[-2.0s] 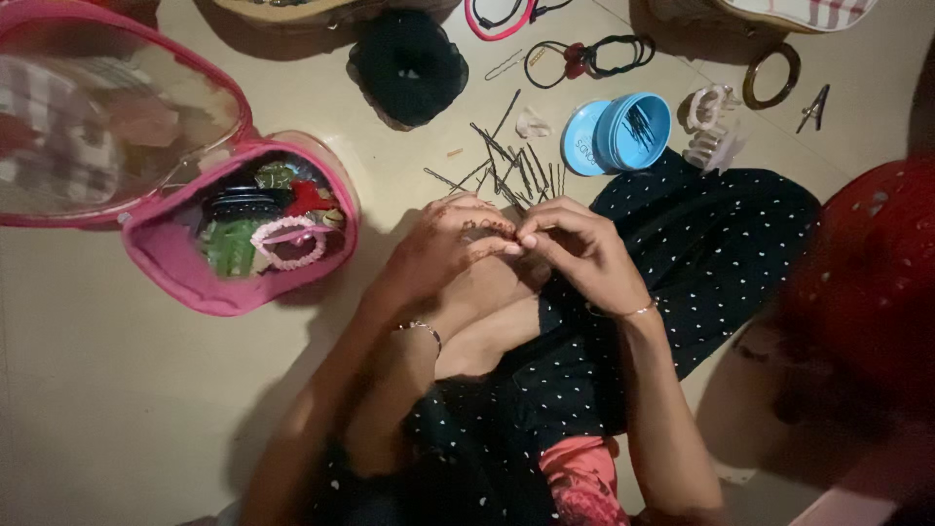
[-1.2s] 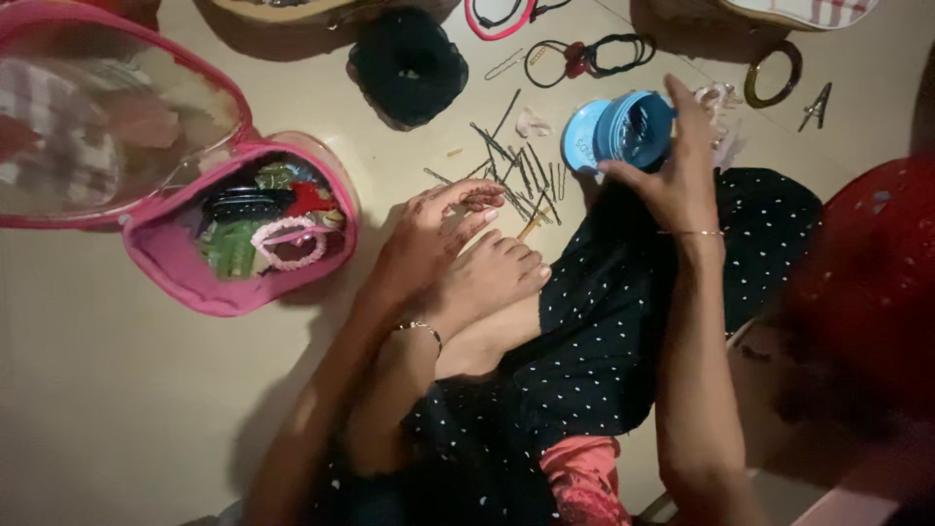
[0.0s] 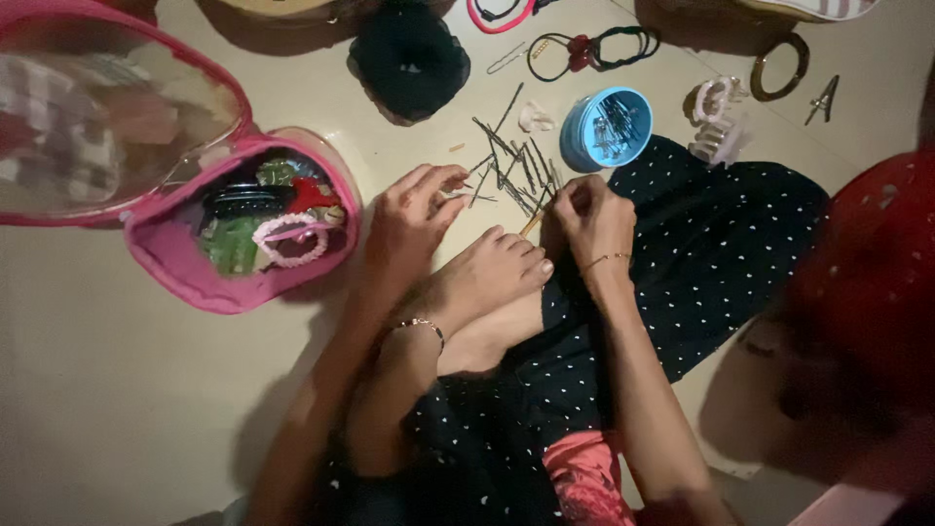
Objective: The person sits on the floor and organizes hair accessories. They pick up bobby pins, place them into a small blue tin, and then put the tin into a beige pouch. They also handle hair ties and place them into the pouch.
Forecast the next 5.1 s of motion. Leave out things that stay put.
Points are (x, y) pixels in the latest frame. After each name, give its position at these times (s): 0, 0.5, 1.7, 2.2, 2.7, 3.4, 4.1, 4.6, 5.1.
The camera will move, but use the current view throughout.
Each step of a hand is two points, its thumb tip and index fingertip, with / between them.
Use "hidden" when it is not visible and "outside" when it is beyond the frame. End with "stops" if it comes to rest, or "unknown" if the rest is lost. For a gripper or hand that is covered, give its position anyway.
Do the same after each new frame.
bunch of black bobby pins: hidden hidden hidden (479, 212) (486, 206) (487, 196) (485, 189) (500, 225) (491, 224)
left hand: (463, 205)/(465, 193) (441, 196)/(440, 172) (462, 185)/(465, 176) (473, 200)/(480, 180) (480, 209)/(487, 182) (483, 200)/(486, 170) (477, 195)/(482, 176) (489, 223)/(501, 209) (476, 222)/(481, 210)
right hand: (558, 192)/(568, 191) (607, 150)/(617, 144) (515, 216)/(520, 204) (536, 212)/(527, 204) (548, 208)/(541, 200) (503, 222)/(501, 224) (520, 219)/(501, 218) (527, 200)/(522, 161) (510, 199)/(527, 157)

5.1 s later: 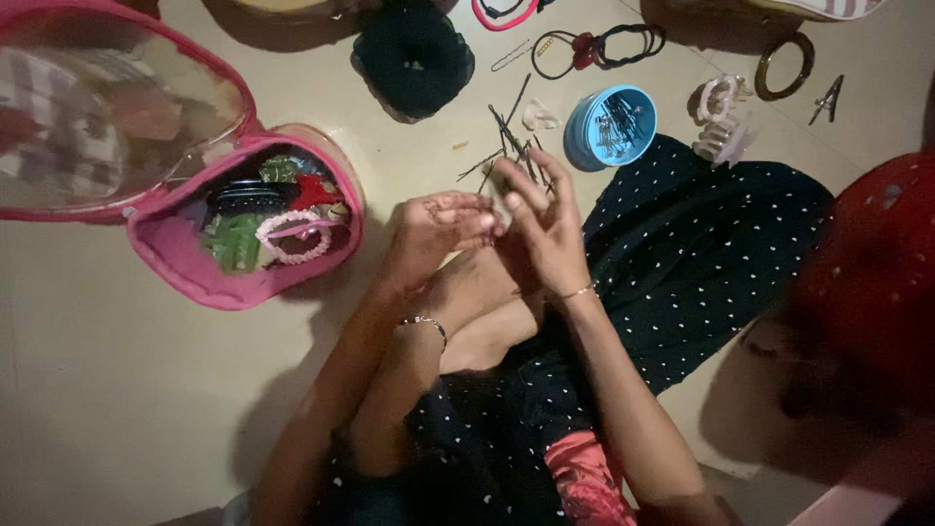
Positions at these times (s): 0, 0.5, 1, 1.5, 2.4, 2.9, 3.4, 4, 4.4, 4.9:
bunch of black bobby pins: (492, 222) (452, 195) (448, 185) (452, 187) (456, 189) (453, 189) (455, 193) (448, 190) (450, 194) (466, 205)
black bobby pin: hidden (478, 163) (478, 163) (478, 163) (478, 163) (478, 163) (478, 163) (478, 163) (470, 172) (491, 208)
left hand: (478, 220)/(483, 208) (450, 193)/(455, 178) (451, 190)/(451, 175) (457, 192)/(456, 173) (458, 196)/(455, 181) (457, 195)/(448, 180) (457, 195)/(448, 180) (447, 191)/(441, 175) (446, 193)/(441, 180) (462, 205)/(463, 191)
right hand: (512, 198)/(529, 155) (490, 192)/(480, 183) (479, 212)/(477, 207) (480, 213)/(481, 207) (481, 215)/(484, 208) (483, 214)/(486, 207) (472, 219)/(473, 208) (478, 206)/(476, 198) (495, 172)/(488, 163) (518, 207)/(513, 200)

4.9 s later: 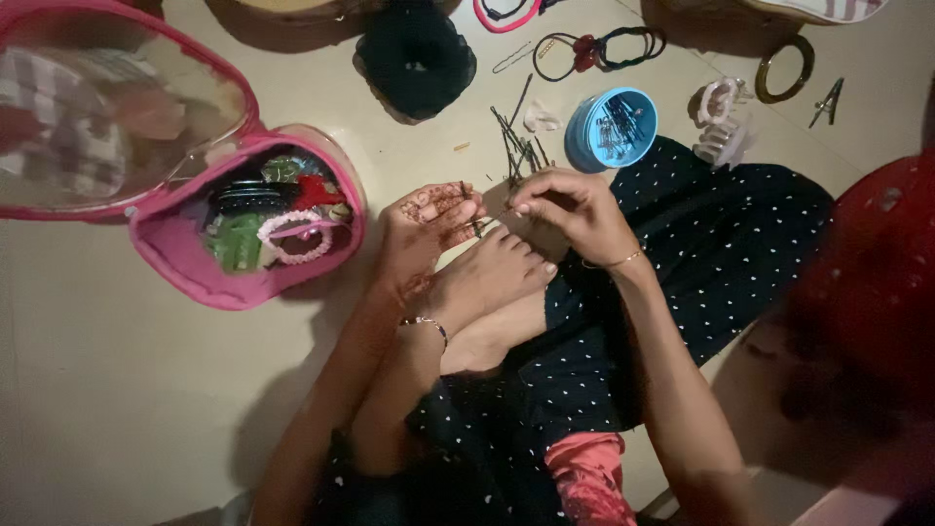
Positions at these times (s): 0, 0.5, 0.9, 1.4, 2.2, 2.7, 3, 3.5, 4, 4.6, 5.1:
bunch of black bobby pins: (470, 206) (463, 193) (458, 191) (458, 191) (461, 195) (465, 198) (465, 198) (460, 197) (463, 197) stops
black bobby pin: (497, 209) (475, 199) hidden hidden hidden hidden hidden hidden hidden hidden hidden
left hand: (467, 206)/(468, 192) (460, 196)/(458, 184) (452, 195)/(451, 182) (452, 193)/(451, 178) (457, 194)/(456, 177) (462, 199)/(461, 184) (461, 198)/(462, 186) (455, 194)/(454, 178) (458, 197)/(461, 186) stops
right hand: (523, 209)/(517, 201) (494, 210)/(498, 198) (483, 217)/(483, 205) (485, 236)/(479, 216) (511, 207)/(498, 192) (508, 185)/(526, 172) (483, 218)/(484, 206) (481, 228)/(483, 210) (484, 232)/(483, 217) (512, 211)/(512, 197) (517, 193)/(522, 178)

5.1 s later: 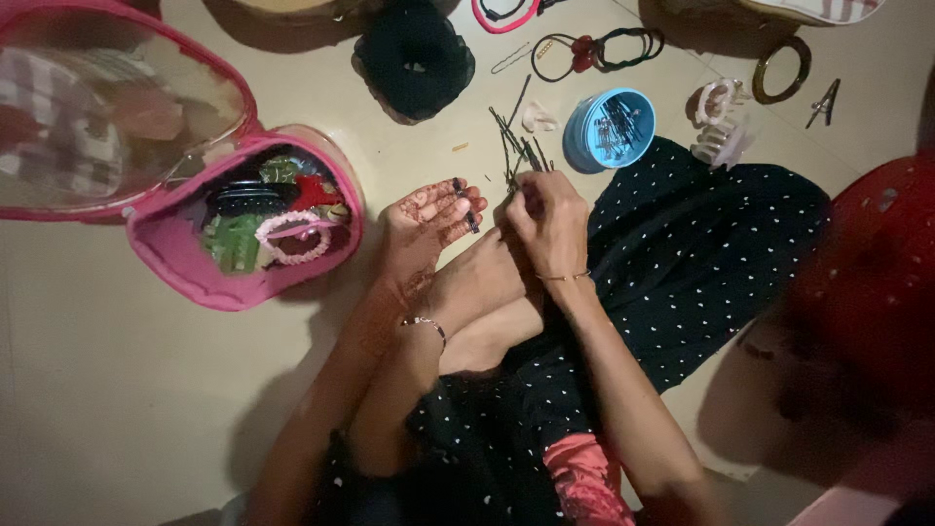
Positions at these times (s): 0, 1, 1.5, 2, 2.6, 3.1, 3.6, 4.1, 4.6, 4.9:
black bobby pin: hidden (502, 124) (502, 124) (502, 124) (502, 124) (502, 124) (502, 124) (502, 124) (496, 164) (492, 187)
left hand: (463, 204)/(463, 186) (461, 196)/(460, 176) (464, 199)/(463, 181) (464, 204)/(459, 173) (463, 197)/(456, 169) (460, 197)/(455, 166) (460, 198)/(453, 171) (462, 197)/(456, 172) (459, 195)/(460, 177) (461, 196)/(462, 177)
right hand: (517, 194)/(522, 179) (485, 250)/(486, 232) (489, 239)/(488, 221) (508, 237)/(493, 211) (502, 178)/(509, 167) (481, 210)/(483, 197) (481, 219)/(484, 197) (511, 151)/(527, 142) (514, 183)/(521, 175) (513, 197)/(514, 189)

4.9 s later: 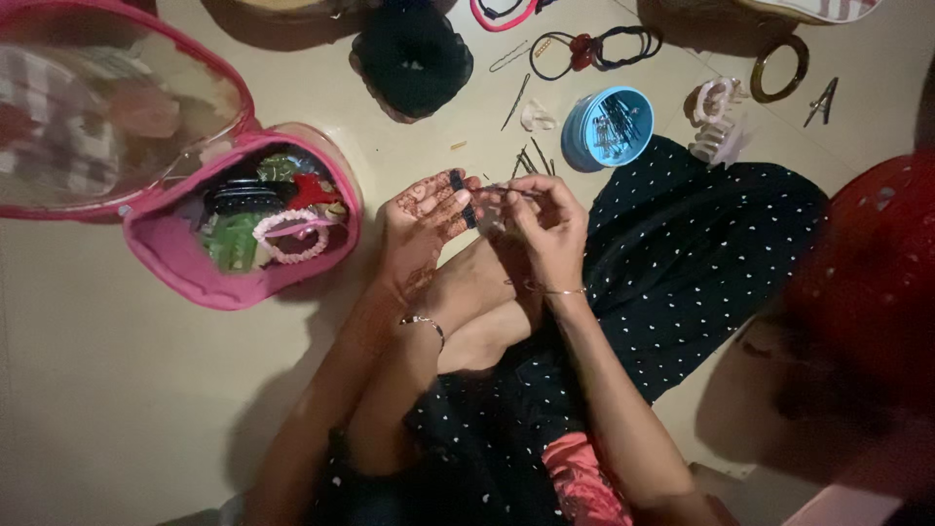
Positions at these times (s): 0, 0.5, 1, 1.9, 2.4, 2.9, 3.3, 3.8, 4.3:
bunch of black bobby pins: (463, 197) (460, 198) (462, 196) (460, 198) (464, 196) (459, 197) (458, 196) (447, 182) (448, 184)
black bobby pin: (494, 187) (478, 196) (479, 204) (494, 181) hidden hidden hidden hidden hidden
left hand: (462, 195)/(464, 176) (462, 195)/(459, 175) (461, 193)/(460, 172) (459, 192)/(458, 173) (464, 192)/(461, 174) (458, 193)/(455, 175) (460, 193)/(455, 174) (445, 183)/(439, 163) (448, 184)/(441, 162)
right hand: (514, 197)/(516, 189) (494, 215)/(495, 203) (488, 227)/(492, 202) (506, 204)/(504, 191) (482, 205)/(493, 204) (483, 217)/(478, 199) (478, 218)/(474, 201) (490, 209)/(484, 192) (503, 231)/(493, 211)

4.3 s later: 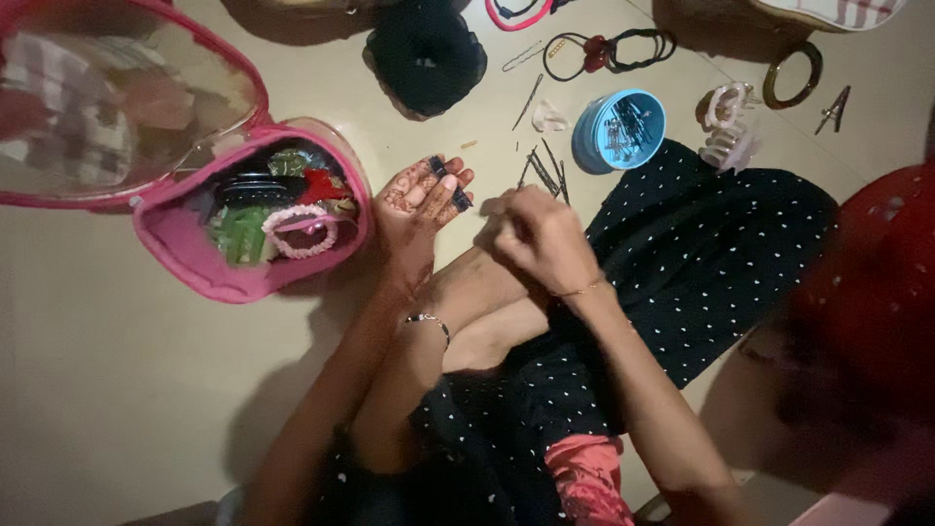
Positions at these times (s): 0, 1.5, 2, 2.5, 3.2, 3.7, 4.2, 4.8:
bunch of black bobby pins: (450, 183) (463, 195) (467, 202) (467, 200) (466, 200) (462, 196) (461, 195) (470, 198)
left hand: (450, 182)/(443, 160) (464, 191)/(459, 168) (470, 198)/(462, 165) (467, 197)/(456, 160) (468, 198)/(464, 179) (463, 194)/(459, 174) (462, 195)/(451, 157) (472, 200)/(463, 165)
right hand: (505, 229)/(495, 209) (499, 241)/(479, 206) (490, 238)/(479, 210) (495, 222)/(491, 209) (527, 136)/(524, 110) (490, 204)/(500, 189) (493, 239)/(490, 207) (496, 237)/(492, 209)

